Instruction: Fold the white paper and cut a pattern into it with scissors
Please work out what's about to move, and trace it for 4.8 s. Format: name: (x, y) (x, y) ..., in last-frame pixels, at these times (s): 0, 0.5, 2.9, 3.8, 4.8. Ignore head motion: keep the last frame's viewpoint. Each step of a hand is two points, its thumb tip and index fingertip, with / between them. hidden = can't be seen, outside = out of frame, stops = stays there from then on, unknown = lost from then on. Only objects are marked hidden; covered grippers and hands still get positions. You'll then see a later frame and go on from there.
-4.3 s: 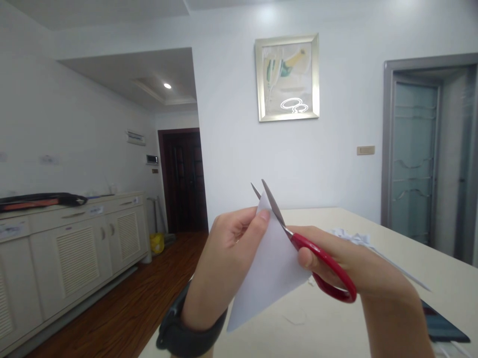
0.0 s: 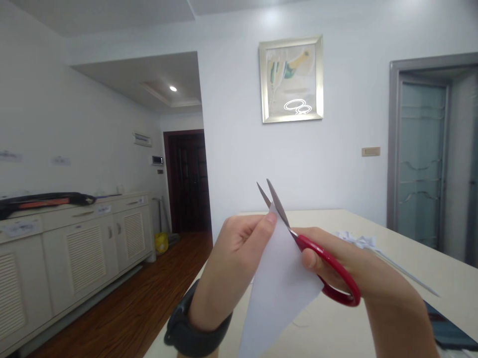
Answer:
red-handled scissors: (294, 236) (294, 236) (346, 254) (292, 199) (306, 196)
folded white paper triangle: (279, 282) (279, 284) (258, 255) (249, 255) (273, 211)
left hand: (273, 215)/(258, 252) (276, 217)/(258, 253) (255, 208)/(245, 239) (245, 202)/(245, 236) (280, 229)/(276, 205)
right hand: (294, 257)/(299, 270) (292, 257)/(304, 271) (345, 255)/(349, 253) (277, 215)/(284, 235) (291, 209)/(296, 217)

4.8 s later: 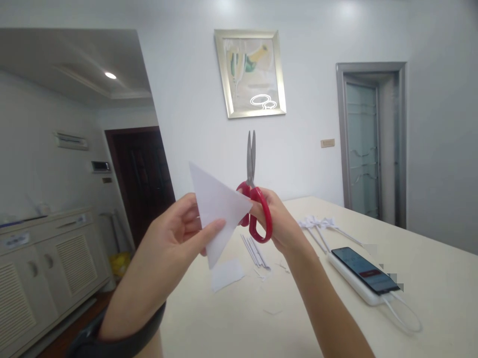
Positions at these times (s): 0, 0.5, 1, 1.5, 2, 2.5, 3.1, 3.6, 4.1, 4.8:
red-handled scissors: (252, 188) (246, 193) (253, 184) (250, 190) (248, 190) (248, 195) (248, 194) (250, 199) (246, 198) (245, 198)
folded white paper triangle: (217, 209) (215, 206) (204, 195) (198, 196) (184, 211) (169, 209) (167, 213) (176, 200) (166, 201) (162, 199)
left hand: (226, 226)/(223, 201) (219, 218)/(221, 215) (211, 215)/(211, 216) (218, 214)/(215, 214) (230, 225)/(228, 247) (221, 219)/(224, 236) (224, 223)/(216, 265) (227, 221)/(231, 244) (224, 220)/(228, 245) (224, 220)/(231, 259)
right hand: (237, 204)/(243, 212) (235, 219)/(232, 216) (236, 200)/(239, 212) (230, 212)/(236, 223) (226, 211)/(235, 221) (226, 224)/(235, 229) (226, 225)/(231, 229) (228, 231)/(234, 236) (223, 233)/(229, 233) (214, 237)/(237, 238)

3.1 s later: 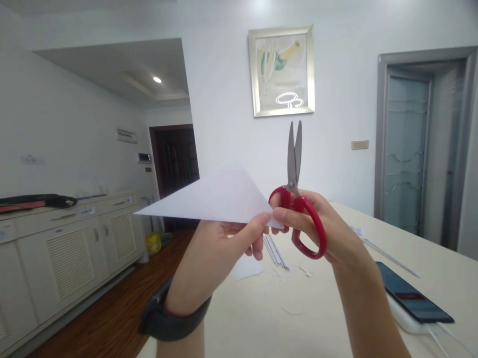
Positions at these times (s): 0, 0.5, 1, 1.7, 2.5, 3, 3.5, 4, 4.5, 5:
red-handled scissors: (294, 190) (295, 195) (293, 194) (295, 193) (299, 188) (288, 213) (289, 224) (292, 214) (278, 232) (276, 229)
folded white paper triangle: (220, 200) (228, 189) (222, 189) (220, 187) (197, 188) (184, 183) (176, 190) (175, 189) (185, 193) (187, 189)
left hand: (266, 215)/(258, 252) (270, 213)/(273, 235) (268, 212)/(270, 235) (269, 212)/(275, 248) (263, 214)/(271, 247) (248, 204)/(252, 232) (247, 199)/(247, 224) (245, 204)/(243, 238) (251, 207)/(245, 243) (253, 206)/(250, 242)
right hand: (270, 217)/(276, 221) (272, 222)/(279, 228) (270, 223)/(276, 224) (266, 225)/(286, 229) (262, 222)/(280, 226) (286, 231)/(277, 246) (294, 277)/(270, 252) (296, 241)/(273, 242) (275, 258)/(270, 264) (270, 266)/(272, 268)

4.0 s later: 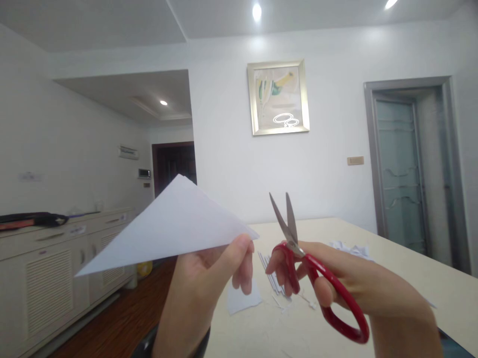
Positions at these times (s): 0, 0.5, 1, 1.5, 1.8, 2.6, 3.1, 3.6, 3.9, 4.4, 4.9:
red-handled scissors: (297, 251) (282, 270) (279, 265) stops
folded white paper triangle: (175, 226) (185, 228) (187, 224) (190, 213) (195, 210) (204, 200) (210, 195) stops
left hand: (247, 237)/(244, 279) (252, 241)/(246, 283) (255, 239)/(252, 283) (256, 235)/(260, 284) (257, 236)/(257, 293) (261, 236)/(263, 264) (262, 235)/(261, 257) stops
right hand: (303, 289)/(276, 281) (279, 303)/(274, 309) (274, 315)/(277, 316) (266, 297)/(262, 302) (262, 304)/(258, 301) (273, 294)/(270, 317) (260, 295)/(272, 313) (270, 310)/(272, 312) (265, 312)/(275, 306) (263, 313)/(290, 314) (272, 310)/(294, 317)

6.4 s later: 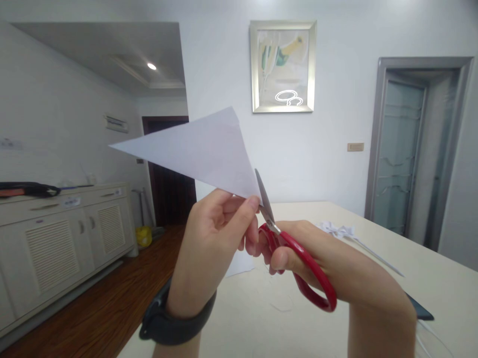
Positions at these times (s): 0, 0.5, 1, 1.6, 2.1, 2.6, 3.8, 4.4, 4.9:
folded white paper triangle: (202, 151) (204, 149) (203, 152) (205, 152) (201, 152) (199, 152) (193, 155) stops
left hand: (258, 202)/(253, 224) (257, 200)/(255, 221) (258, 201)/(254, 222) (258, 202)/(256, 219) (258, 201)/(252, 224) (258, 201)/(252, 225) (258, 201)/(258, 232) (260, 204)/(256, 250) (261, 205)/(253, 254)
right hand: (263, 265)/(292, 272) (261, 262)/(281, 270) (254, 259)/(289, 271) (257, 257)/(281, 266) (253, 252)/(278, 267) (253, 246)/(271, 271) (249, 255)/(264, 272) (251, 259)/(265, 268) (252, 253)/(268, 274)

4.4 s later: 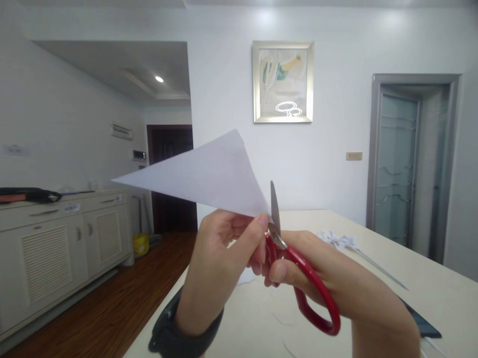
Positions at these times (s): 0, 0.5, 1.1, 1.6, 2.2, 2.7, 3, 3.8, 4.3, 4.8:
folded white paper triangle: (208, 174) (208, 175) (213, 178) (208, 184) (213, 184) (214, 187) (220, 184) (217, 190) stops
right hand: (258, 273)/(272, 282) (260, 267)/(274, 288) (260, 268)/(272, 285) (265, 264)/(277, 286) (263, 266)/(271, 287) (259, 264)/(267, 285) (263, 263)/(269, 288) (259, 260)/(262, 281) (258, 262)/(269, 281) (259, 257)/(264, 278)

